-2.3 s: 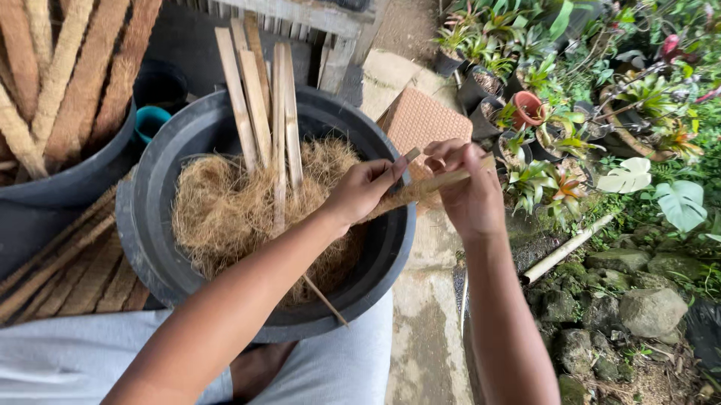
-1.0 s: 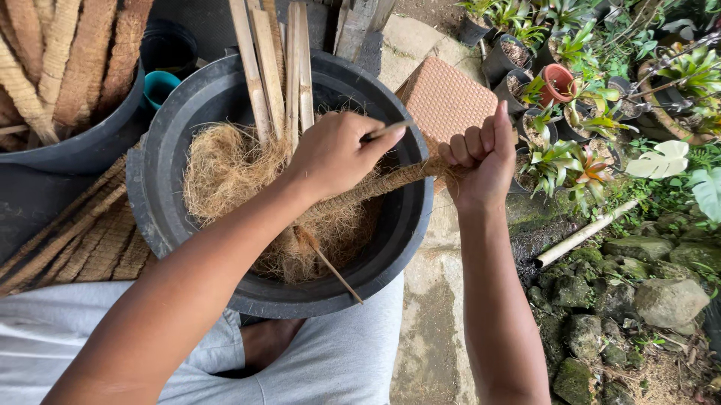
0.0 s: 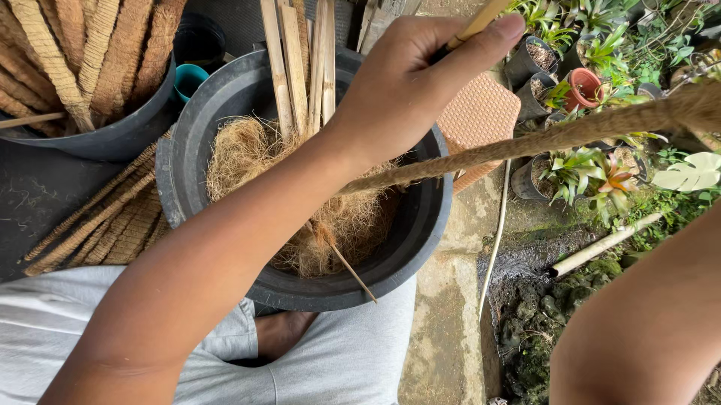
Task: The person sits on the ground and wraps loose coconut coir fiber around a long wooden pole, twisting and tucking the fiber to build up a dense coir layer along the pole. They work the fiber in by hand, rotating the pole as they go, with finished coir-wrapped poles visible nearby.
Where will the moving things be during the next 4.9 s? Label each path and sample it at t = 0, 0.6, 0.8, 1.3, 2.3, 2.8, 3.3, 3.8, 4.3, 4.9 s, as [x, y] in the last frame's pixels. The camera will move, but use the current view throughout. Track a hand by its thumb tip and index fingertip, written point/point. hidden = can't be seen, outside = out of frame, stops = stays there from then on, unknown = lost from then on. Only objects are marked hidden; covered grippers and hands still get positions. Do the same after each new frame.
coir-wrapped wooden pole: [530, 144] [564, 80] [480, 105] [355, 176] [306, 122] [313, 132] [313, 132] [313, 132] [313, 132] [327, 144]
small bamboo stick spool of black thread: [464, 34] outside [379, 38] [239, 138] [233, 179] [250, 188] [281, 196] [316, 189] [339, 180] [342, 188]
left hand: [521, 36]/[485, 95] outside/[493, 36] [410, 46]/[372, 89] [264, 136]/[261, 167] [245, 185]/[250, 193] [249, 197]/[257, 199] [279, 215]/[276, 193] [276, 216]/[268, 203] [282, 246]/[271, 215] [298, 276]/[297, 251]
right hand: outside outside [629, 220]/[565, 221] [287, 313]/[333, 312] [281, 226]/[282, 228] [321, 168]/[313, 185] [279, 209]/[293, 204] [310, 196]/[309, 206] [326, 180]/[336, 191] [319, 192]/[335, 211]

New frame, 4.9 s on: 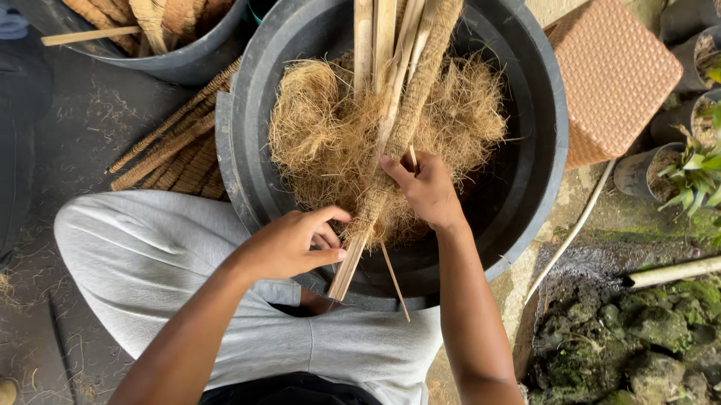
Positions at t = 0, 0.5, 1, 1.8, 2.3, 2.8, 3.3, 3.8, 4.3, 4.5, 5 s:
coir-wrapped wooden pole: [410, 115] [404, 112] [418, 109] [430, 102] [441, 101] [446, 103] [456, 116] [447, 122] [441, 121] stops
small bamboo stick spool of black thread: [413, 161] [422, 155] [432, 148] [430, 142] [441, 141] [449, 143] [458, 149] [447, 150] [444, 150] [448, 146] [450, 146]
clump of loose coir fiber: [308, 113] [308, 113] [301, 116] [346, 138] [357, 151] [349, 154] [348, 157] [384, 147] [370, 140] [365, 140] [373, 142]
left hand: [347, 252]/[350, 223] [321, 96]/[320, 41] [303, 58]/[302, 49] [346, 134]/[346, 113] [340, 149]/[339, 134] [318, 132]/[302, 64] [303, 131]/[301, 133] [394, 158]/[373, 154] [375, 148]/[369, 139] [390, 144]/[395, 124] [397, 136]/[394, 128]
right hand: [386, 160]/[400, 186] [388, 152]/[404, 178] [383, 157]/[396, 142] [369, 144]/[381, 120] [381, 146]/[394, 127] [391, 144]/[406, 121] [403, 151]/[418, 127] [393, 160]/[403, 139] [387, 162]/[399, 135] [391, 163]/[402, 136] [398, 159]/[418, 123]

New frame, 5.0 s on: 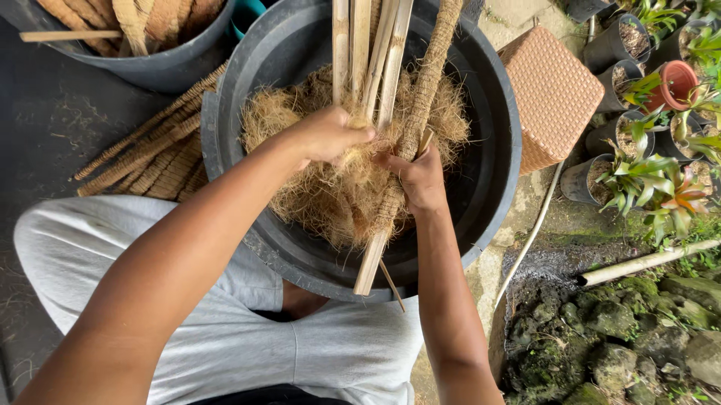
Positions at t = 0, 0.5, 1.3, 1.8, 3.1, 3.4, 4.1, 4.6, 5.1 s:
coir-wrapped wooden pole: [418, 115] [424, 115] [404, 70] [398, 82] [391, 90] [390, 90] [392, 92] [401, 89] [398, 92]
small bamboo stick spool of black thread: [426, 144] [437, 124] [409, 92] [404, 97] [398, 104] [396, 104] [400, 104] [408, 103] [403, 107]
clump of loose coir fiber: [356, 141] [335, 158] [335, 164] [333, 169] [351, 171] [352, 182] [330, 181] [354, 187] [357, 188]
left hand: [378, 134]/[373, 130] [350, 156]/[337, 166] [351, 161]/[340, 162] [350, 163]/[345, 169] [371, 179]/[350, 188] [375, 196]/[331, 175] [328, 178]/[329, 188] [319, 163]/[341, 184] [350, 167]/[351, 190]
right hand: [379, 156]/[396, 125] [416, 109]/[409, 136] [386, 82]/[390, 114] [381, 85]/[387, 117] [376, 92]/[382, 123] [375, 92]/[378, 122] [377, 88]/[388, 119] [385, 89]/[391, 121] [384, 93]/[386, 124]

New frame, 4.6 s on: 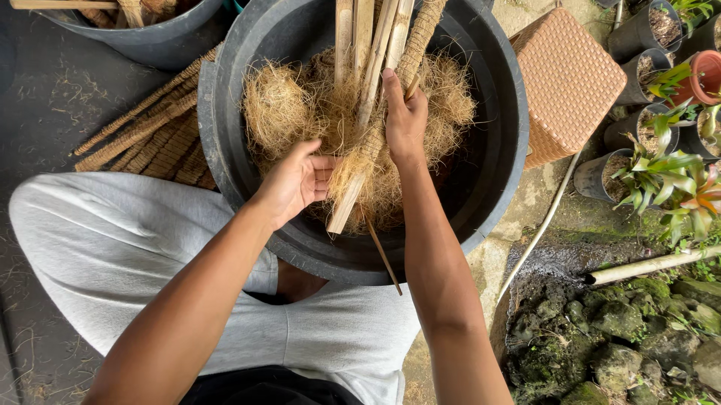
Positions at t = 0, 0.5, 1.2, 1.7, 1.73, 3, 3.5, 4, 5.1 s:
coir-wrapped wooden pole: [406, 72] [402, 75] [399, 67] [380, 60] [382, 58] [463, 268] [424, 202] [557, 86] [398, 234]
small bamboo stick spool of black thread: [412, 88] [407, 92] [394, 98] [401, 115] [404, 116] [447, 124] [425, 125] [330, 142] [401, 119]
left hand: [317, 147]/[339, 170] [349, 154]/[350, 177] [351, 173]/[334, 174] [317, 174]/[296, 184] [315, 175]/[296, 187] [362, 141]/[344, 157] [335, 83]/[343, 78] [372, 51]/[371, 46] [348, 107]/[350, 112]
right hand: [388, 71]/[394, 107] [387, 76]/[388, 109] [373, 80]/[377, 113] [378, 98]/[370, 125] [380, 103]/[374, 130] [421, 134]/[441, 154] [415, 138]/[411, 146] [329, 153]/[340, 163] [388, 128]/[386, 139]

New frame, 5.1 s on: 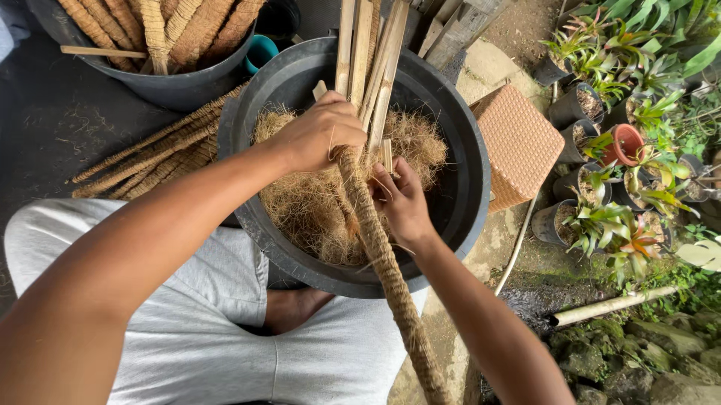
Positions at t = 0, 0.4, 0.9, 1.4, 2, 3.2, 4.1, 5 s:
coir-wrapped wooden pole: [383, 259] [517, 147] [523, 137] [485, 193] [450, 235] [466, 242] [366, 256] [473, 181]
small bamboo stick spool of black thread: [388, 160] [403, 160] [434, 165] [385, 164] [403, 133] [389, 146] [386, 159] [343, 162]
left hand: [342, 149]/[345, 152] [364, 138]/[364, 121] [385, 139]/[384, 121] [400, 147]/[370, 151] [365, 141]/[369, 152] [334, 160]/[338, 167] [342, 145]/[330, 153] [366, 140]/[351, 148]
right hand: [377, 167]/[374, 176] [392, 159]/[394, 158] [417, 161]/[424, 171] [376, 171]/[390, 184] [384, 146]/[407, 156] [378, 158]/[401, 171] [372, 158]/[366, 170] [340, 173]/[347, 176]

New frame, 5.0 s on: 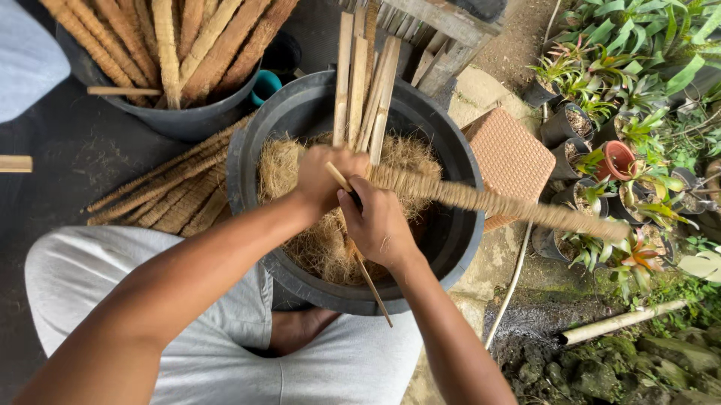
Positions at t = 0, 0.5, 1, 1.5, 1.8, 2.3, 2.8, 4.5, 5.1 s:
coir-wrapped wooden pole: [467, 198] [460, 246] [461, 235] [459, 233] [456, 231] [452, 237] [400, 283] hidden [334, 125]
small bamboo stick spool of black thread: [344, 183] [379, 160] [375, 157] [375, 153] [371, 154] [372, 150] [360, 177] hidden [475, 180]
left hand: [365, 163]/[351, 171] [341, 177]/[351, 178] [363, 226]/[352, 174] [330, 186]/[333, 187] [348, 202]/[347, 176] [337, 190]/[332, 185] [348, 184]/[342, 198] outside/[697, 19] [446, 231]/[416, 228]
right hand: [341, 194]/[349, 197] [382, 170]/[383, 173] [378, 169]/[384, 169] [378, 166]/[383, 167] [379, 171]/[382, 168] [372, 164]/[379, 173] [360, 191]/[360, 188] outside [463, 184]/[459, 194]

